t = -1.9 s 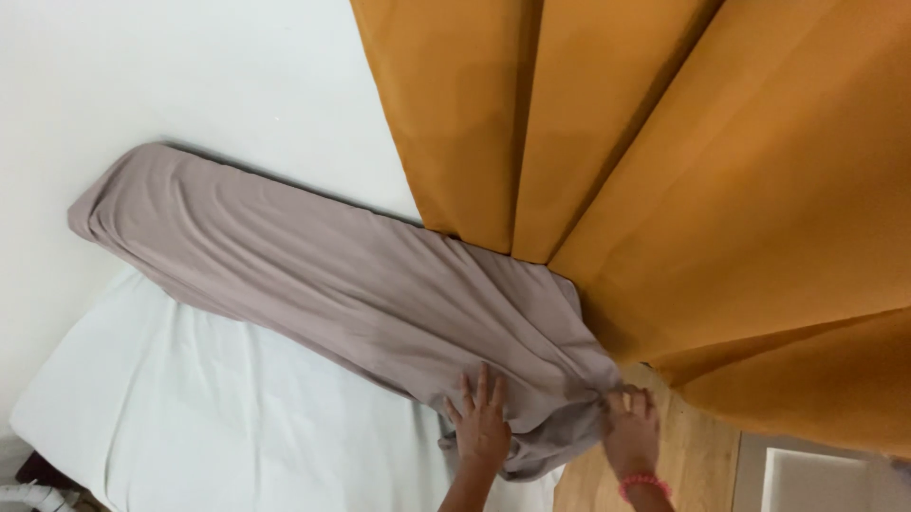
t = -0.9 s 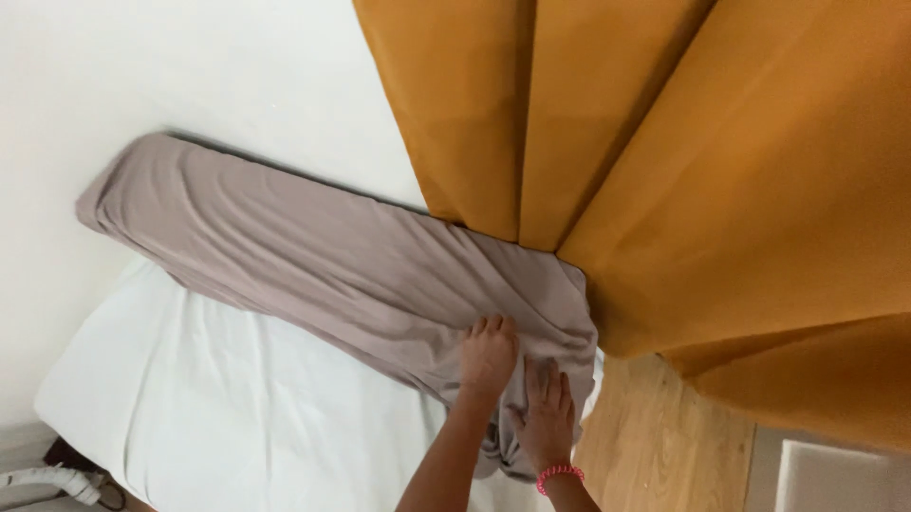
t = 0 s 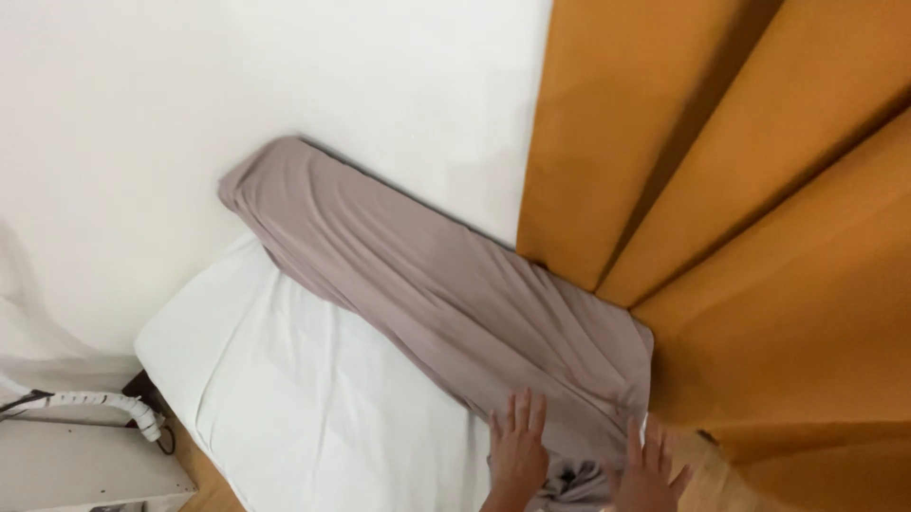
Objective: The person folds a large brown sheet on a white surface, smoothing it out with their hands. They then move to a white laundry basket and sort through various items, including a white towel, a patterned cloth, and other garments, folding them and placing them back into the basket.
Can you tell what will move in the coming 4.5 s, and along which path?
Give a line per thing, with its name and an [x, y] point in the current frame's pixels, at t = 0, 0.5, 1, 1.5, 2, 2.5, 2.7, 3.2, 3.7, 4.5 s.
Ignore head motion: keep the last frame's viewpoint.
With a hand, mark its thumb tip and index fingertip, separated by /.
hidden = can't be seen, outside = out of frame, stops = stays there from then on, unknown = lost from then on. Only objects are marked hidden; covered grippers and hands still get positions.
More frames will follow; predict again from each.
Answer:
left hand: [533, 448]/[538, 395] [412, 506]/[418, 448] outside/[179, 499] outside outside outside outside outside outside outside

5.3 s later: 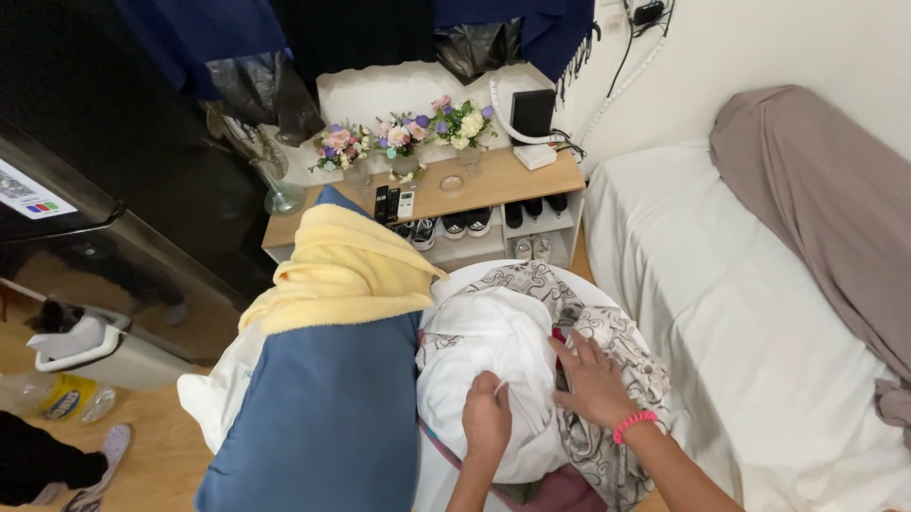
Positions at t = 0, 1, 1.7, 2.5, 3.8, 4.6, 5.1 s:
white cloth: [487, 377] [608, 262] [603, 352] [617, 320] [562, 291] [643, 300] [617, 318]
swirl-patterned cloth: [520, 283] [520, 283] [520, 283] [541, 346] [525, 409] stops
left hand: [506, 390]/[499, 389] [527, 341]/[524, 309] [568, 384]/[561, 359] [531, 270]/[529, 269] [517, 187]/[526, 181] [582, 275]/[570, 250] [498, 256]/[527, 258]
right hand: [555, 396]/[553, 338] [648, 257]/[642, 233] [605, 368]/[609, 313] [617, 272]/[603, 262] [565, 311]/[584, 252] [707, 235]/[684, 220] [662, 284]/[679, 258]

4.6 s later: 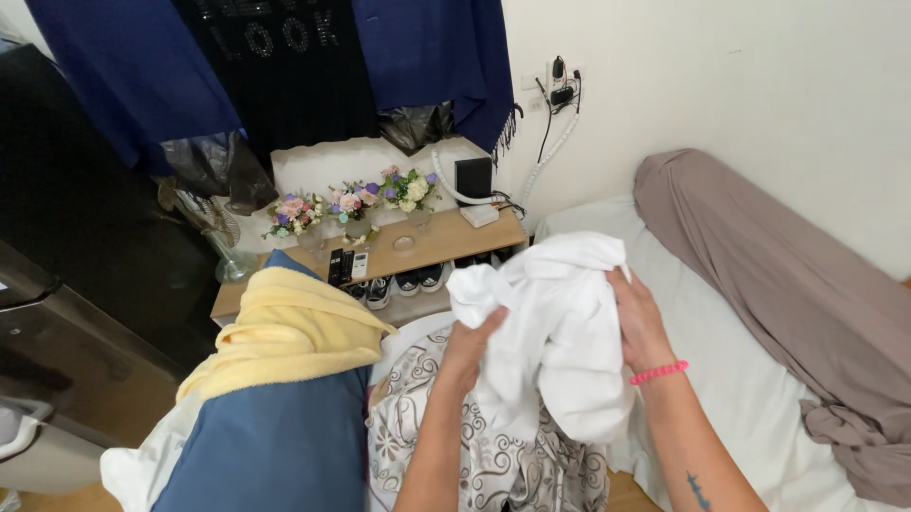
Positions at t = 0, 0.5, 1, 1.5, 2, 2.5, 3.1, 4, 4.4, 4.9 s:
white cloth: [548, 327] [529, 345] [504, 346] [486, 336] [453, 319] [244, 331] [242, 362] stops
swirl-patterned cloth: [455, 448] [455, 448] [455, 448] [455, 448] [455, 448] [455, 448] [455, 448] [375, 302] [407, 356] [369, 338]
left hand: [512, 314]/[502, 293] [436, 304]/[465, 303] [471, 344]/[480, 354] [475, 330]/[473, 318] [388, 327]/[374, 309] [273, 349]/[247, 344] [508, 459]/[472, 384] [361, 294]/[343, 287] [411, 346]/[403, 333] [379, 341]/[367, 323]
right hand: [609, 270]/[592, 258] [585, 316]/[595, 292] [532, 327]/[536, 318] [521, 395]/[528, 308] [545, 293]/[541, 271] [380, 362]/[357, 319] [532, 402]/[528, 382] [468, 346]/[457, 330] [437, 345]/[424, 314] [430, 360]/[417, 315]

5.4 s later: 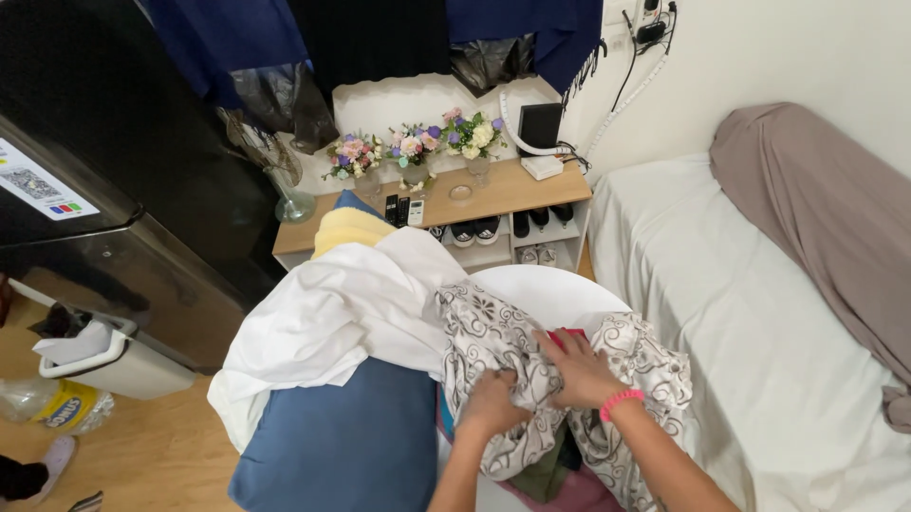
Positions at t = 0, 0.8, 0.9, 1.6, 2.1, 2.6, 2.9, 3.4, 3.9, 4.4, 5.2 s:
swirl-patterned cloth: [495, 367] [501, 367] [501, 370] [477, 329] [469, 356] [463, 367] [463, 367] [466, 366] [451, 342] [490, 400] [508, 388]
swirl-patterned cloth: [638, 398] [638, 398] [638, 396] [619, 312] [602, 327] [593, 349] [585, 358] [584, 345] [600, 288] [582, 355] [599, 358]
left hand: [526, 414]/[511, 371] [544, 435]/[519, 362] [535, 434]/[519, 369] [474, 340]/[458, 317] [563, 373]/[509, 325] [535, 375]/[488, 339] [521, 397]/[492, 362] [460, 366]/[446, 355] [399, 322]/[389, 322] [520, 390]/[483, 344] [503, 363]/[495, 339]
right hand: [554, 409]/[537, 331] [587, 396]/[606, 331] [595, 405]/[605, 345] [600, 306]/[605, 277] [539, 313]/[540, 282] [567, 302]/[571, 270] [562, 379]/[574, 343] [583, 332]/[593, 320] [608, 250]/[599, 241] [572, 353]/[575, 316] [589, 347]/[584, 321]

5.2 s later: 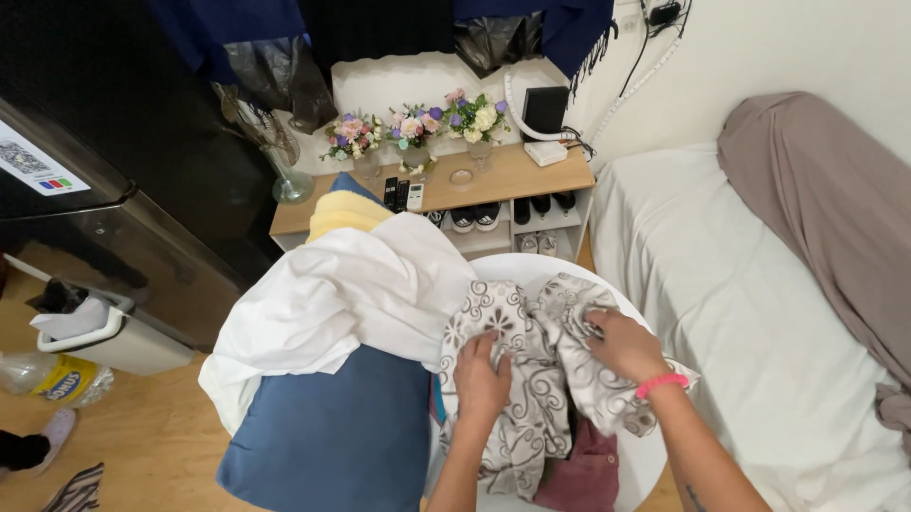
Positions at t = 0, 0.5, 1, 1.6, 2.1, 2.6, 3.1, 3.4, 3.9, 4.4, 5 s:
white cloth: [335, 303] [335, 303] [335, 303] [299, 293] [440, 104] [526, 365] [529, 343] [487, 301] [542, 384] [548, 375] [497, 346]
swirl-patterned cloth: [505, 384] [408, 483] stops
swirl-patterned cloth: [601, 356] [552, 389] stops
left hand: [502, 356]/[495, 331] [492, 362]/[477, 325] [409, 341]/[388, 301] [287, 255]/[275, 229] [338, 153]/[318, 97] [476, 391]/[485, 336] [466, 333]/[472, 309] [409, 269]/[421, 249] [441, 330]/[431, 304] [472, 371]/[438, 383] [418, 252]/[428, 248]
right hand: [591, 343]/[587, 316] [495, 385]/[485, 327] [434, 371]/[427, 307] [346, 347]/[372, 264] [586, 98]/[596, 38] [545, 403]/[552, 376] [582, 391]/[618, 343] [638, 347]/[638, 342] [648, 294]/[661, 259] [488, 410]/[508, 370] [623, 305]/[627, 298]

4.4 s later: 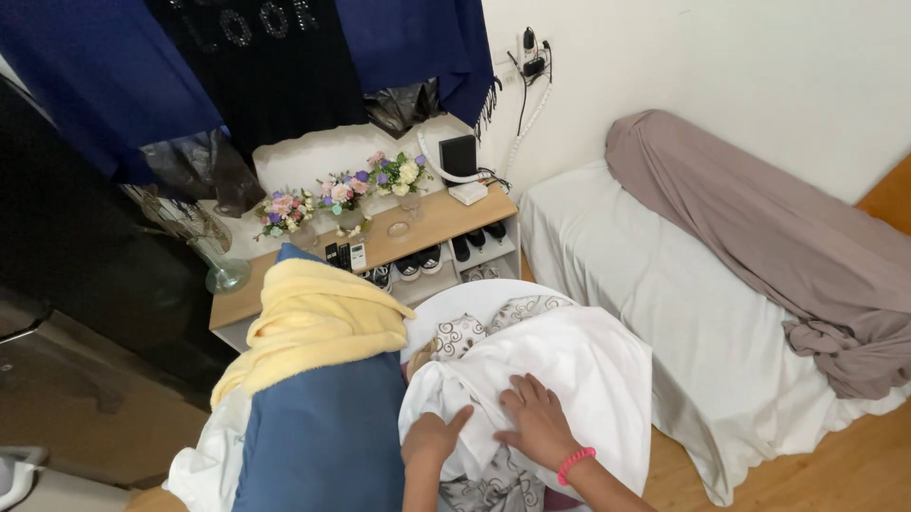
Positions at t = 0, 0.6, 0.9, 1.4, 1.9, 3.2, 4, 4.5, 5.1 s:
white cloth: [541, 387] [497, 367] [523, 370] [478, 326] [530, 342] [479, 377] [478, 349] [432, 299] [442, 369]
left hand: [469, 408]/[438, 431] [397, 305]/[404, 300] [481, 276]/[481, 277] [315, 241]/[319, 242] [480, 296]/[431, 260] [456, 330]/[445, 300] [502, 405]/[482, 345] [409, 330]/[397, 291] [522, 414]/[473, 337]
right hand: [496, 438]/[502, 395] [586, 303]/[588, 297] [516, 324]/[525, 292] [643, 302]/[641, 286] [634, 225]/[610, 205] [487, 300]/[503, 236] [500, 378]/[499, 371] [527, 412]/[552, 361] [516, 366]/[519, 356]

